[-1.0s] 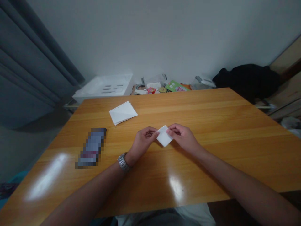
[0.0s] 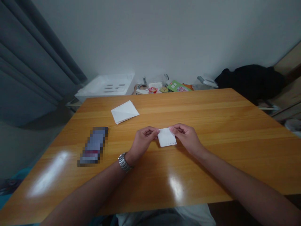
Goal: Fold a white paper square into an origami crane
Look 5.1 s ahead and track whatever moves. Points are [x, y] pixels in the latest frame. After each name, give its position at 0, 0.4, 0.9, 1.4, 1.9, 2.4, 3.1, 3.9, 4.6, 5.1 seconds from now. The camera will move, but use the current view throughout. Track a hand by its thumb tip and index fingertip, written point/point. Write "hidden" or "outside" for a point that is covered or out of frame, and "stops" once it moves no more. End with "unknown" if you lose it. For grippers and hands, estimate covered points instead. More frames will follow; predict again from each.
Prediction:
small folded white origami paper: [167, 137] [164, 140] [165, 139] [164, 136] [165, 134] [164, 131] [166, 129] [169, 134] [163, 127] [162, 128]
left hand: [160, 131]/[159, 133] [159, 132]/[158, 134] [161, 133]/[160, 135] [159, 131]/[157, 134] [160, 132]/[158, 137] [159, 132]/[158, 139] [160, 131]/[156, 140] [163, 150]/[168, 139] [161, 145]/[161, 131] [160, 142]/[160, 132]
right hand: [170, 128]/[169, 130] [169, 131]/[168, 134] [169, 133]/[168, 136] [168, 133]/[171, 141] [170, 131]/[171, 137] [168, 132]/[169, 138] [170, 130]/[169, 133] [173, 130]/[168, 126] [170, 142]/[163, 132] [173, 142]/[166, 133]

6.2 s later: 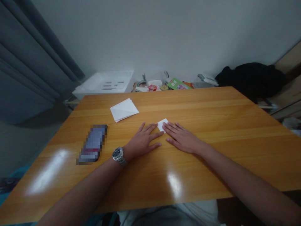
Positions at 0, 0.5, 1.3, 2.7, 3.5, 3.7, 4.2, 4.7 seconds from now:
left hand: [160, 145]/[164, 133] [160, 138]/[163, 133] [162, 136]/[161, 132] [159, 139]/[166, 133] [165, 145]/[168, 138] [166, 147]/[169, 139] stops
right hand: [168, 140]/[162, 127] [168, 137]/[163, 130] [166, 136]/[164, 136] [175, 134]/[171, 134] [176, 128]/[173, 130] [174, 128]/[172, 129] [173, 128]/[171, 128] [171, 127]/[171, 127]

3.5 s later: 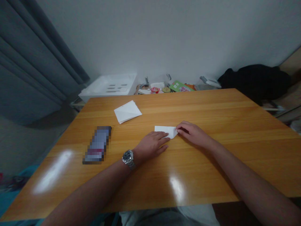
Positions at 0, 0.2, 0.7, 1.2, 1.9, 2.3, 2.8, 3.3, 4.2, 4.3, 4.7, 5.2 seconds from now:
right hand: [179, 130]/[176, 131] [177, 130]/[175, 130] [175, 129]/[174, 129] [174, 128]/[174, 129] [173, 127]/[173, 128] [172, 127]/[172, 128] [172, 127]/[172, 127] [171, 128]/[172, 127] [174, 126]/[172, 121] [173, 129]/[170, 122] [174, 144]/[168, 133] [174, 141]/[168, 132]

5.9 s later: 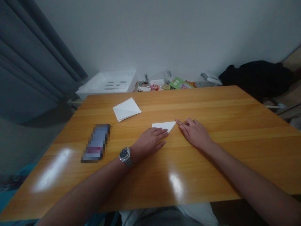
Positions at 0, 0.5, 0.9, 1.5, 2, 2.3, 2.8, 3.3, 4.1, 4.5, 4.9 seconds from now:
small folded white origami paper: [164, 127] [164, 127] [164, 127] [164, 127] [164, 127] [163, 127] [164, 126] [165, 126] [164, 129] [165, 129] [172, 132]
left hand: [165, 143]/[169, 135] [166, 143]/[169, 135] [166, 143]/[170, 134] [166, 143]/[170, 135] [166, 143]/[170, 134] [166, 143]/[170, 135] [167, 143]/[170, 134] [167, 142]/[168, 136] [166, 140]/[166, 135] [164, 136]/[165, 135] [166, 136]/[168, 134]
right hand: [181, 127]/[177, 120] [180, 133]/[174, 123] [175, 144]/[168, 131] [180, 130]/[176, 121] [180, 131]/[176, 120] [177, 135]/[171, 126] [176, 138]/[170, 129] [177, 138]/[171, 130] [179, 137]/[174, 135] [179, 139]/[175, 137] [176, 136]/[172, 130]

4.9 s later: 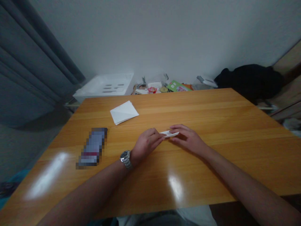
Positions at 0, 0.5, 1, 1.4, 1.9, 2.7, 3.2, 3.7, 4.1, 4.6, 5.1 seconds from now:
left hand: [163, 139]/[165, 136] [163, 138]/[163, 129] [166, 145]/[167, 135] [164, 143]/[165, 135] [164, 143]/[163, 137] [168, 152]/[171, 143] [169, 154]/[173, 144] [168, 153]/[173, 143] [168, 154]/[171, 146] [168, 155]/[170, 148] [168, 155]/[172, 146]
right hand: [173, 139]/[169, 133] [178, 131]/[174, 130] [177, 135]/[172, 129] [176, 148]/[170, 140] [175, 149]/[170, 141] [175, 134]/[175, 136] stops

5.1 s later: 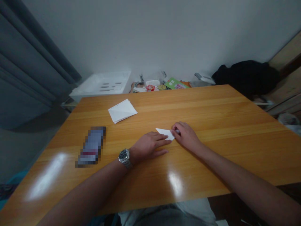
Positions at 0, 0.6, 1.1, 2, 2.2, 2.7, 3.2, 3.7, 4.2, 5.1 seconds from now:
left hand: [167, 152]/[171, 143] [168, 151]/[170, 143] [167, 150]/[170, 143] [165, 144]/[168, 138] [165, 144]/[168, 138] [165, 146]/[168, 138] [165, 146]/[168, 136] [164, 147]/[168, 138] [164, 148]/[168, 139] [163, 151]/[169, 139]
right hand: [173, 130]/[174, 132] [173, 130]/[173, 131] [172, 130]/[173, 131] [172, 139]/[166, 133] [172, 143]/[166, 135] [173, 141]/[167, 136] [173, 141]/[167, 135] [174, 139]/[168, 133] [181, 130]/[175, 123] unknown

